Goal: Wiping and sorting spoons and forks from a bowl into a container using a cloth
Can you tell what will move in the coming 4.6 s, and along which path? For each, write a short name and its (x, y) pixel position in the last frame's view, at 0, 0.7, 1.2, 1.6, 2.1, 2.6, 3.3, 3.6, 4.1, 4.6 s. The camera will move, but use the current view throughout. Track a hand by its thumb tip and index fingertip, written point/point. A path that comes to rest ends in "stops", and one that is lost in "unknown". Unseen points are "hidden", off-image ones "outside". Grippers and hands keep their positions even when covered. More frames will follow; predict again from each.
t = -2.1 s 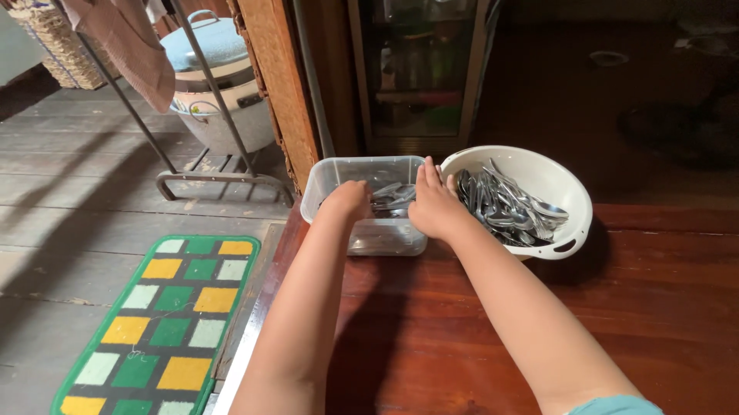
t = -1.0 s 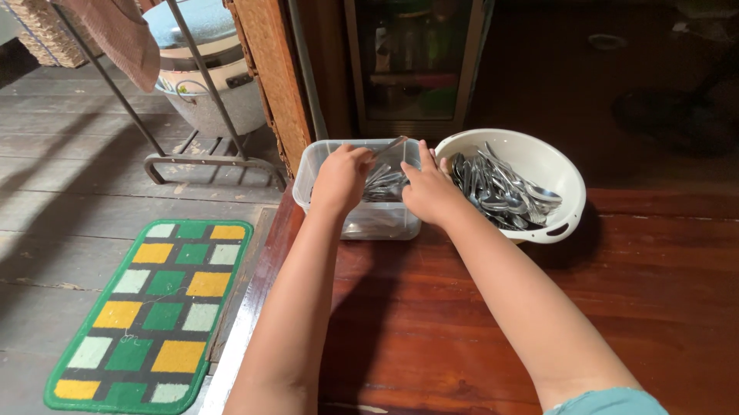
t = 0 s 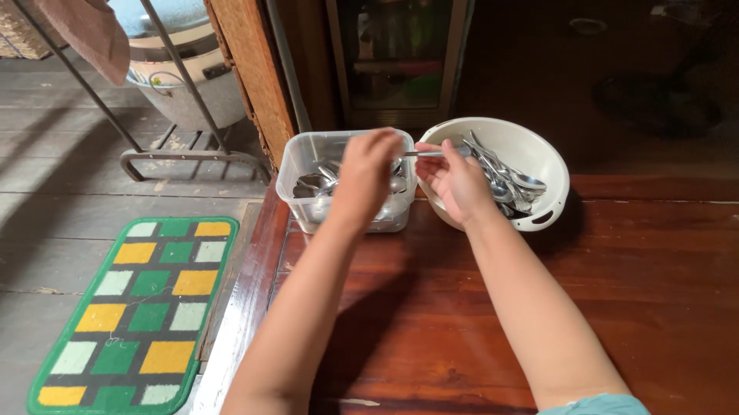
small white cloth: hidden (352, 143) (360, 139) (368, 136) (400, 150) (382, 144) (377, 150) (394, 149) (394, 155) (393, 161)
left hand: (389, 151)/(401, 141) (344, 150)/(354, 134) (380, 147)/(384, 133) (358, 151)/(370, 141) (398, 168)/(405, 154) (376, 156)/(380, 150) (375, 155)/(381, 155) (389, 158)/(398, 161) (390, 157)/(393, 163) (394, 160)/(402, 152)
right hand: (445, 139)/(421, 144) (456, 144)/(441, 145) (447, 151)/(436, 145) (452, 152)/(436, 145) (450, 150)/(429, 150) (466, 142)/(435, 143) (462, 147)/(434, 149) (460, 145)/(434, 147) (422, 168)/(415, 159) (440, 169)/(425, 162)

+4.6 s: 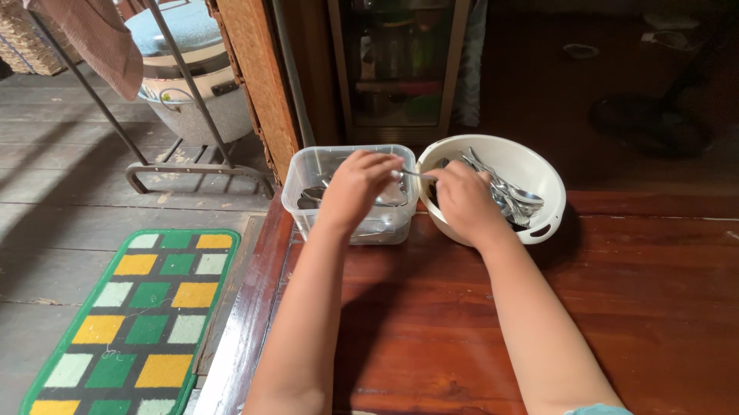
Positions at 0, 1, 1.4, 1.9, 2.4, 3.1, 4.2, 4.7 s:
small white cloth: (395, 174) (381, 168) (376, 166) (403, 171) hidden hidden hidden hidden
metal spoon: (416, 174) (416, 172) (411, 160) (385, 147) (419, 157) (396, 159) (404, 165) (475, 149)
left hand: (396, 173)/(404, 166) (389, 170)/(408, 154) (368, 171)/(354, 125) (394, 156)/(397, 157) (370, 162)/(378, 148) (393, 183)/(415, 156) (378, 174)/(384, 153) (339, 177)/(351, 161)
right hand: (441, 182)/(426, 175) (434, 184)/(424, 175) (439, 180)/(427, 168) (417, 189)/(406, 164) (450, 152)/(443, 145) (430, 169)/(428, 152) (437, 158)/(437, 182) (506, 154)/(520, 157)

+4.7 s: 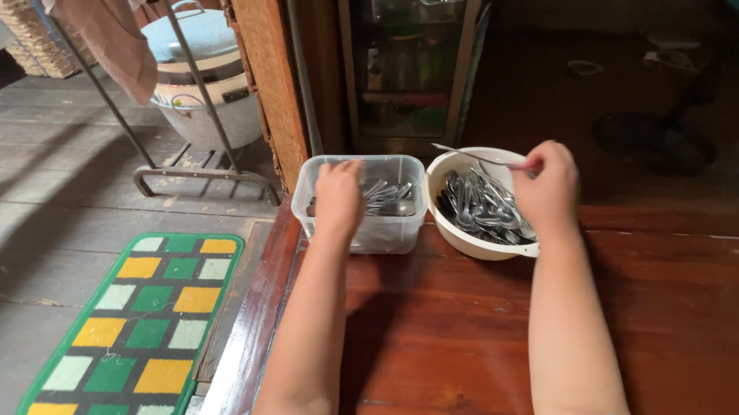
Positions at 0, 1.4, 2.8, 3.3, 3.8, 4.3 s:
small white cloth: hidden hidden hidden hidden (414, 173) (388, 164)
metal spoon: hidden hidden (439, 176) (429, 189) (434, 181) (431, 182)
left hand: (349, 183)/(362, 167) (358, 196)/(356, 198) (362, 179)/(371, 168) (402, 189)/(402, 189) (413, 195)/(423, 184) (392, 185)/(402, 167)
right hand: (515, 165)/(529, 168) (418, 202)/(410, 178) (467, 166)/(473, 171) (448, 201)/(455, 183) (445, 190)/(448, 179) (442, 190)/(449, 176)

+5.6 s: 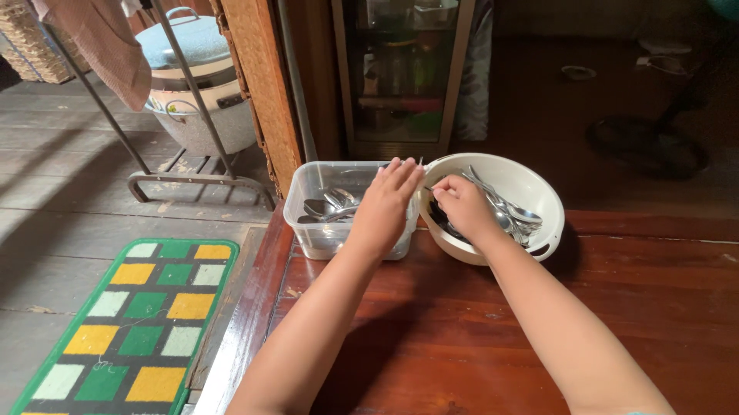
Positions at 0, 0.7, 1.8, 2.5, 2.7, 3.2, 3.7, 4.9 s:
small white cloth: hidden (413, 182) (420, 171) (405, 175) (395, 182) (394, 189) (398, 191) hidden
metal spoon: (425, 188) (419, 192) (424, 170) (429, 182) (424, 188) (427, 188) (428, 194) hidden
left hand: (398, 193)/(420, 167) (388, 193)/(409, 171) (400, 179)/(415, 162) (398, 186)/(402, 167) (392, 189)/(385, 185) (386, 186)/(389, 183) (391, 192)/(390, 191) (345, 201)/(349, 190)
right hand: (437, 194)/(431, 192) (428, 198)/(424, 198) (432, 162)/(433, 156) (461, 187)/(459, 174) (462, 195)/(462, 180) (473, 195)/(478, 193) (467, 194)/(474, 200) (506, 212)/(503, 200)

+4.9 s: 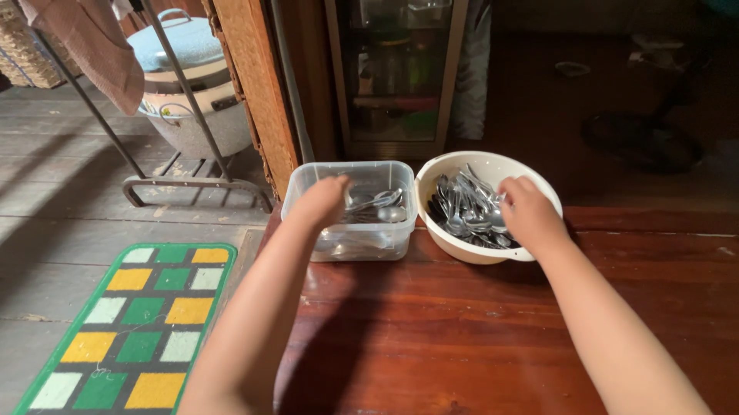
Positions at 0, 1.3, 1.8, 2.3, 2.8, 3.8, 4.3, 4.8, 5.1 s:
small white cloth: hidden hidden hidden hidden (379, 177) (414, 175) (405, 170) (395, 205) (378, 186)
metal spoon: hidden (422, 164) (433, 181) (445, 176) (438, 181) (422, 178) (431, 173) (415, 180) (413, 180)
left hand: (343, 198)/(347, 187) (365, 167)/(368, 136) (371, 180)/(378, 169) (369, 189)/(377, 173) (368, 185)/(376, 175) (406, 188)/(411, 164) (392, 188)/(400, 161) (392, 182)/(408, 168) (369, 163)/(381, 155)
right hand: (504, 206)/(501, 194) (459, 152)/(443, 144) (469, 167)/(450, 170) (487, 163)/(467, 168) (477, 164)/(455, 170) (461, 168)/(446, 161) (477, 160)/(463, 155) (469, 171)/(487, 133) (430, 185)/(423, 182)

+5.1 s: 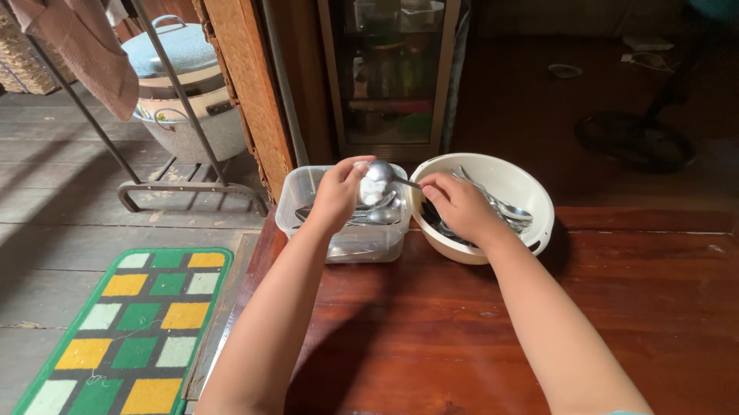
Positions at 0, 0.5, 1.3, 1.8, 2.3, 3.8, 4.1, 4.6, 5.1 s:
small white cloth: (372, 188) (402, 179) hidden hidden hidden (404, 183) (396, 182) (388, 172) (378, 161)
metal spoon: (406, 182) (416, 185) (414, 189) (419, 188) (392, 172) (395, 181) (402, 184) (402, 178) (398, 192)
left hand: (362, 166)/(373, 158) (380, 192)/(398, 177) (391, 193)/(403, 182) (400, 190)/(414, 183) (367, 179)/(375, 164) (393, 188)/(401, 173) (379, 188)/(388, 175) (373, 180)/(381, 172) (370, 169)/(376, 161)
right hand: (423, 186)/(416, 184) (424, 188)/(426, 186) (430, 194)/(433, 191) (430, 194)/(432, 191) (431, 183)/(429, 185) (433, 185)/(428, 182) (436, 184)/(430, 183) (429, 190)/(429, 179) (417, 206)/(416, 201)

